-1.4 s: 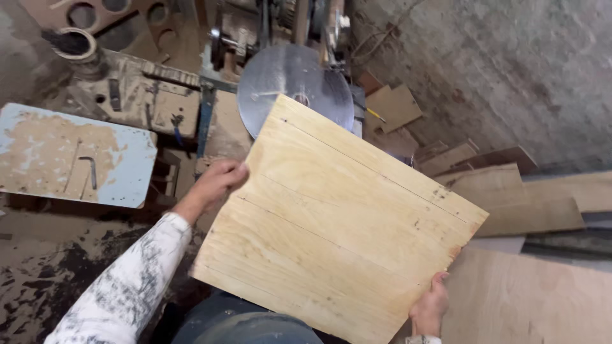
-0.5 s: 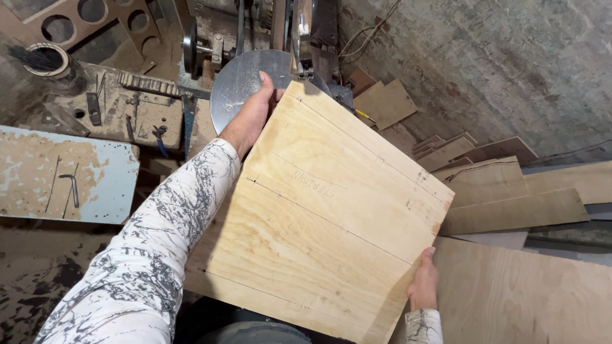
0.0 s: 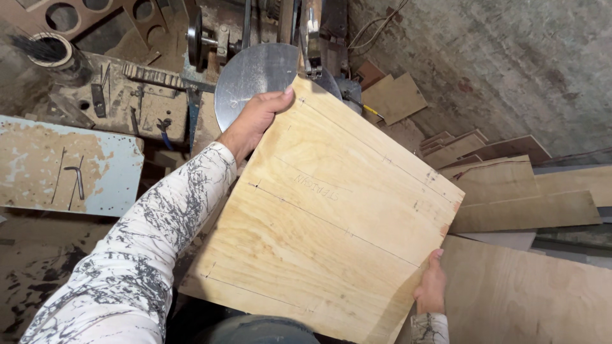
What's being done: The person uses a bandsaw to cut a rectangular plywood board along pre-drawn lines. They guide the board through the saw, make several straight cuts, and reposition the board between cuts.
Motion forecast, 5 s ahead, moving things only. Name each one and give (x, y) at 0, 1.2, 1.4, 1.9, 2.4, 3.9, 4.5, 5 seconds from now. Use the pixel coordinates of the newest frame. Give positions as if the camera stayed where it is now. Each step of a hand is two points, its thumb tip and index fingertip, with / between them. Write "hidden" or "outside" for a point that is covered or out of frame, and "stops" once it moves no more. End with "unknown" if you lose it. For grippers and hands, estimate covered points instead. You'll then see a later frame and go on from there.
left hand: (290, 90)/(302, 101) (287, 93)/(295, 109) (270, 86)/(262, 92) (294, 113)/(298, 88) (311, 112)/(304, 114) (309, 103)/(306, 89) (312, 117)/(301, 84) (299, 119)/(299, 83)
right hand: (441, 250)/(428, 251) (435, 247)/(421, 253) (432, 244)/(417, 253) (421, 243)/(426, 251) outside (304, 48)/(329, 38) (339, 60)/(342, 66) (388, 167)/(396, 168)

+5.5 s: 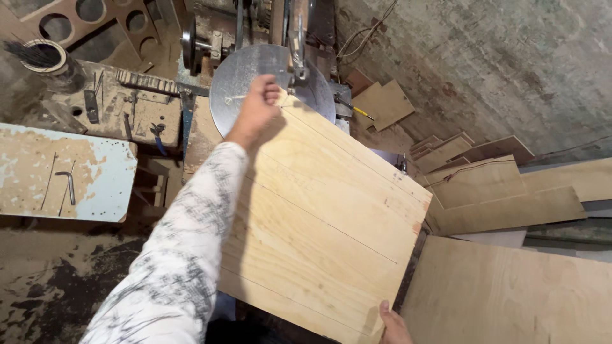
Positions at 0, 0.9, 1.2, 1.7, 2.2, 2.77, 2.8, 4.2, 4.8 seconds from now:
rectangular plywood board with pencil lines: (308, 216) (246, 200) (252, 179) (247, 187) (250, 188) (290, 158) stops
left hand: (279, 111)/(278, 76) outside/(184, 339) (166, 328)/(164, 306) (197, 278)/(195, 267) (180, 277)/(179, 267) (179, 278)/(182, 271) (179, 278)/(181, 272) (211, 272)/(211, 282) (196, 263)/(207, 281)
right hand: (383, 297)/(369, 301) outside/(322, 341) (387, 198)/(385, 194) (377, 143)/(384, 131) (400, 122)/(401, 116) (380, 122)/(381, 107) stops

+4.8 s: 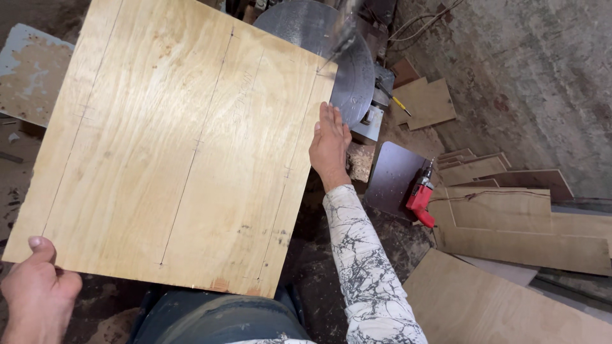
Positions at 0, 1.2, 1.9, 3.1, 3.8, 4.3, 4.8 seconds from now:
left hand: (48, 240)/(67, 259) (76, 269)/(62, 255) (74, 265)/(67, 252) (67, 265)/(56, 254) (69, 260)/(61, 254) (70, 258)/(68, 257) (71, 254)/(76, 256)

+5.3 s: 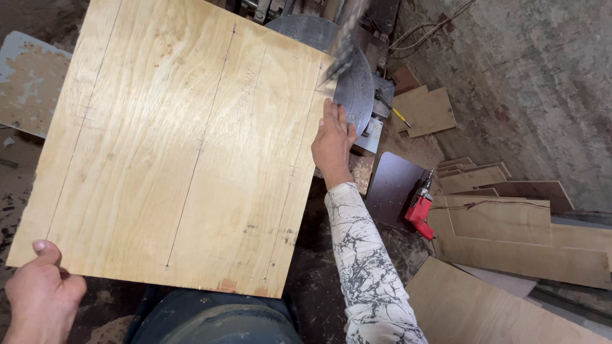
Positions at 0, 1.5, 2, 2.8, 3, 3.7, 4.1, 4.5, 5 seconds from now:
rectangular plywood board with pencil lines: (196, 143) (194, 143) (191, 142) (191, 138) (190, 135) (193, 133) (190, 129) stops
left hand: (48, 246)/(58, 250) (40, 243)/(63, 261) (39, 241)/(65, 265) (63, 254)/(66, 260) (65, 257)/(55, 242) (65, 251)/(64, 253) (32, 227)/(47, 235) (36, 228)/(66, 242) (32, 225)/(62, 246)
right hand: (322, 122)/(329, 100) (320, 122)/(324, 105) (319, 121)/(325, 97) (320, 122)/(325, 98) (321, 122)/(325, 99) (321, 117)/(324, 99) (320, 111)/(325, 93) (306, 160)/(313, 138) (304, 169)/(312, 145)

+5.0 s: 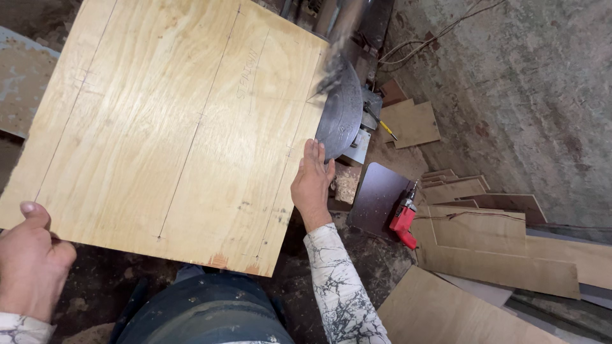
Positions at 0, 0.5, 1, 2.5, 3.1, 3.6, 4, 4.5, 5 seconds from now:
left hand: (31, 204)/(60, 227) (33, 200)/(40, 205) (32, 203)/(37, 207) (26, 198)/(33, 206) (23, 203)/(35, 211) (23, 198)/(34, 206) (23, 195)/(33, 203) stops

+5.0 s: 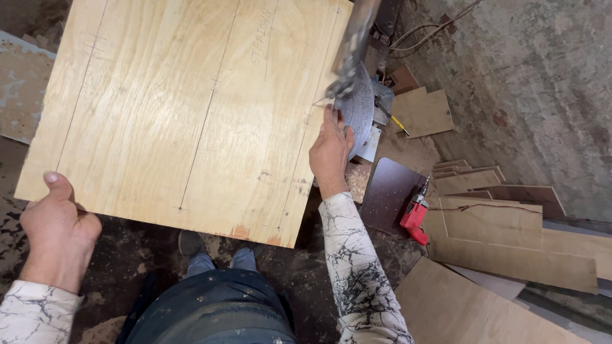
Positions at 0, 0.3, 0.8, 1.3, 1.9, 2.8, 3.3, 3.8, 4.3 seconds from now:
rectangular plywood board with pencil lines: (209, 83) (209, 82) (209, 79) (207, 75) (207, 72) (204, 101) (192, 109) (181, 117) (201, 101)
left hand: (50, 169)/(60, 178) (50, 165)/(61, 176) (50, 163)/(62, 172) (46, 157)/(58, 164) (55, 159)/(68, 164) (46, 172)/(76, 172) unknown
right hand: (323, 130)/(329, 106) (324, 129)/(329, 108) (324, 127)/(326, 115) (324, 122)/(322, 114) (322, 122)/(329, 99) (325, 137)/(329, 125) (367, 110)/(384, 89) (415, 22)/(415, 21) outside

